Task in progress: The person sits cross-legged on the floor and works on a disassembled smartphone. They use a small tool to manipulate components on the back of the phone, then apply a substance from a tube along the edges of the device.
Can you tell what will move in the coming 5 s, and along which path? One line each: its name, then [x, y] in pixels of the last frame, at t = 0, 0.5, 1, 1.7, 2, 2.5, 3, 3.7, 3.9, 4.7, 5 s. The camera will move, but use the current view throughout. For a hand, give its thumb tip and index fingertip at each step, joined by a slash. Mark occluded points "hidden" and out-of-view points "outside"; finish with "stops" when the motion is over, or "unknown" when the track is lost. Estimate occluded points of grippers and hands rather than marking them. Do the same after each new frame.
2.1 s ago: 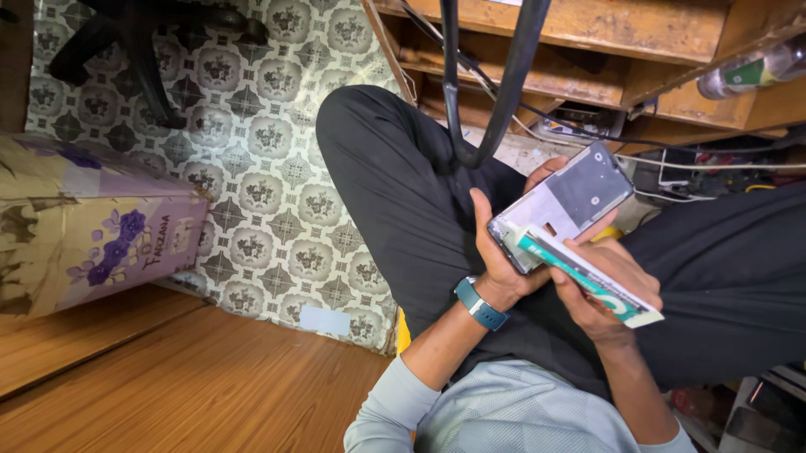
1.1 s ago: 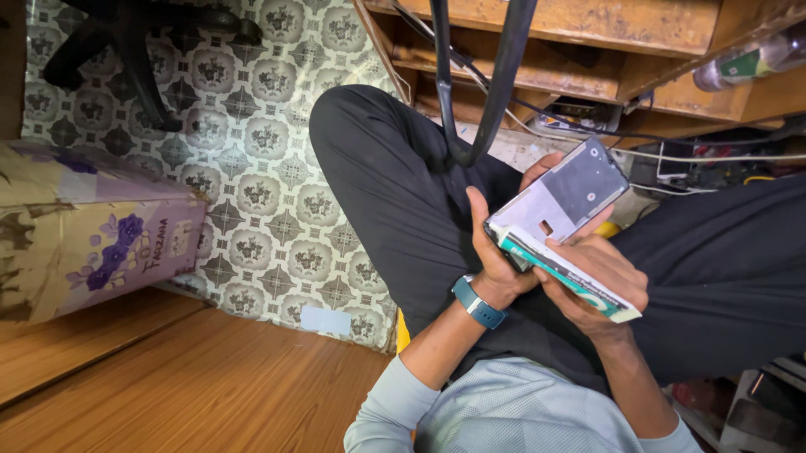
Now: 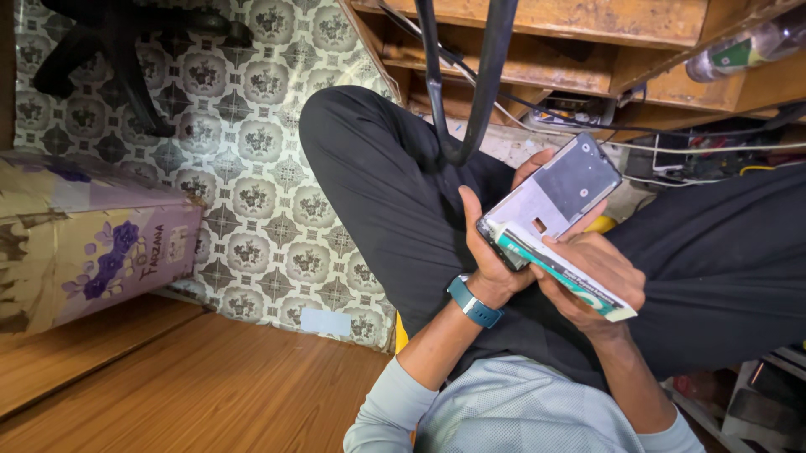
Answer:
disassembled smartphone frame: [549, 201] [550, 201] [550, 202] [551, 203] [551, 203] [552, 204] [554, 203] [556, 204] [563, 211] stops
teal and white glue tube: [563, 272] [566, 270] [571, 268] [571, 267] [579, 263] [586, 261] [588, 261] [595, 259] [649, 260] [607, 266] [608, 264]
left hand: [453, 186]/[551, 151] [453, 187]/[553, 152] [454, 187]/[555, 152] [454, 187]/[553, 152] [455, 189]/[553, 155] [455, 187]/[555, 154] [456, 185]/[557, 155] [456, 184]/[558, 155] [462, 184]/[569, 154] [462, 185]/[579, 155] [461, 185]/[578, 156]
right hand: [534, 255]/[549, 241] [538, 252]/[552, 241] [542, 250]/[558, 236] [542, 248]/[559, 236] [550, 242]/[568, 231] [558, 237]/[576, 227] [561, 237]/[578, 227] [569, 236]/[586, 226] [619, 236]/[641, 220] [584, 240]/[598, 239] [585, 238]/[602, 237]

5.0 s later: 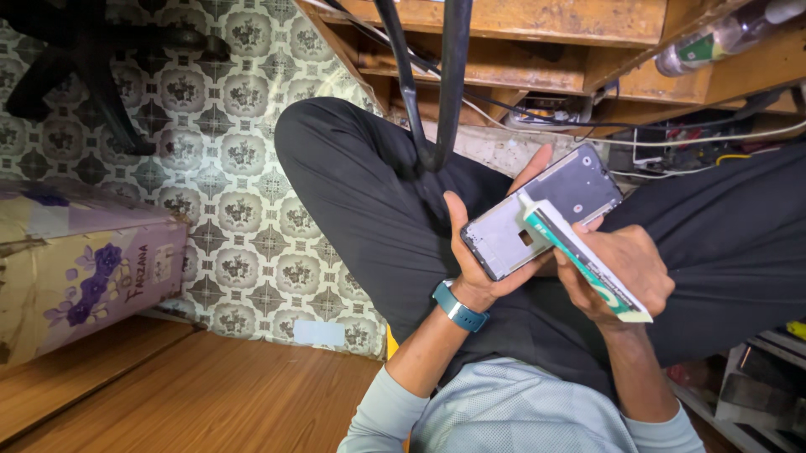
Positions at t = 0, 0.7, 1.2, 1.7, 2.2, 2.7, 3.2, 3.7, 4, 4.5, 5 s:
teal and white glue tube: [584, 260] [592, 255] [586, 259] [604, 251] [614, 248] [618, 247] [612, 254] [644, 249] [641, 247] [645, 245] [650, 244]
right hand: [560, 235]/[577, 234] [571, 230]/[585, 227] [566, 234]/[579, 234] [583, 226]/[598, 221] [592, 223]/[610, 217] [596, 222]/[618, 214] [591, 229]/[609, 222] [620, 222]/[641, 213] [619, 221]/[637, 215] [623, 216]/[643, 212] [629, 215]/[651, 211]

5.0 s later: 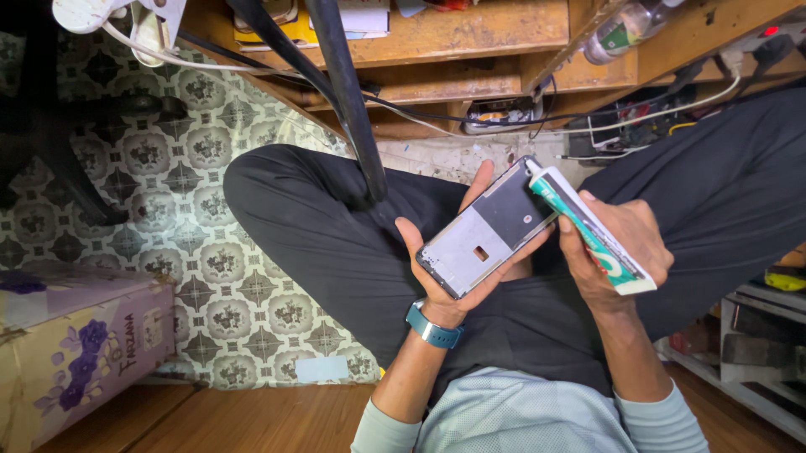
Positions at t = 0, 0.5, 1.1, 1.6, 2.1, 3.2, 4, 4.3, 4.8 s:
disassembled smartphone frame: [491, 226] [490, 226] [487, 223] [476, 190] [509, 201] [497, 202] stops
teal and white glue tube: [591, 230] [589, 231] [639, 218] [597, 227] [632, 174] [535, 229] [528, 231] [531, 239] [515, 241]
left hand: [387, 220]/[492, 166] [385, 222]/[493, 165] [428, 226]/[480, 174] [429, 191]/[443, 130] [396, 183]/[452, 136] [380, 198]/[459, 141] [375, 201]/[460, 143] [367, 207]/[445, 140] [365, 213]/[447, 142]
right hand: [566, 206]/[585, 199] [565, 206]/[582, 200] [633, 228]/[658, 189] [596, 234]/[600, 187] [605, 177]/[635, 138] [503, 221]/[506, 194] [498, 223]/[500, 197] [500, 229]/[506, 201] [486, 231]/[489, 204]

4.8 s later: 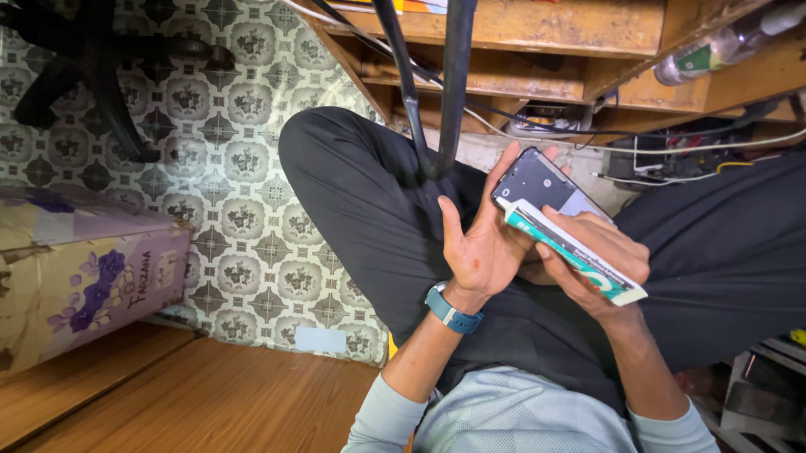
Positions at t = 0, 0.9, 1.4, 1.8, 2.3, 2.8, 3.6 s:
disassembled smartphone frame: [559, 209] [559, 212] [561, 213] [560, 213] [565, 222] [570, 230] [570, 223]
teal and white glue tube: [572, 250] [571, 249] [573, 247] [588, 246] outside hidden hidden
left hand: [428, 196]/[518, 141] [426, 198]/[517, 144] [427, 198]/[518, 144] [428, 197]/[517, 143] [422, 192]/[521, 146] [435, 200]/[541, 154] [437, 183]/[547, 142]
right hand: [542, 235]/[552, 209] [541, 232]/[554, 208] [541, 231]/[557, 207] [560, 236]/[573, 212] outside unknown

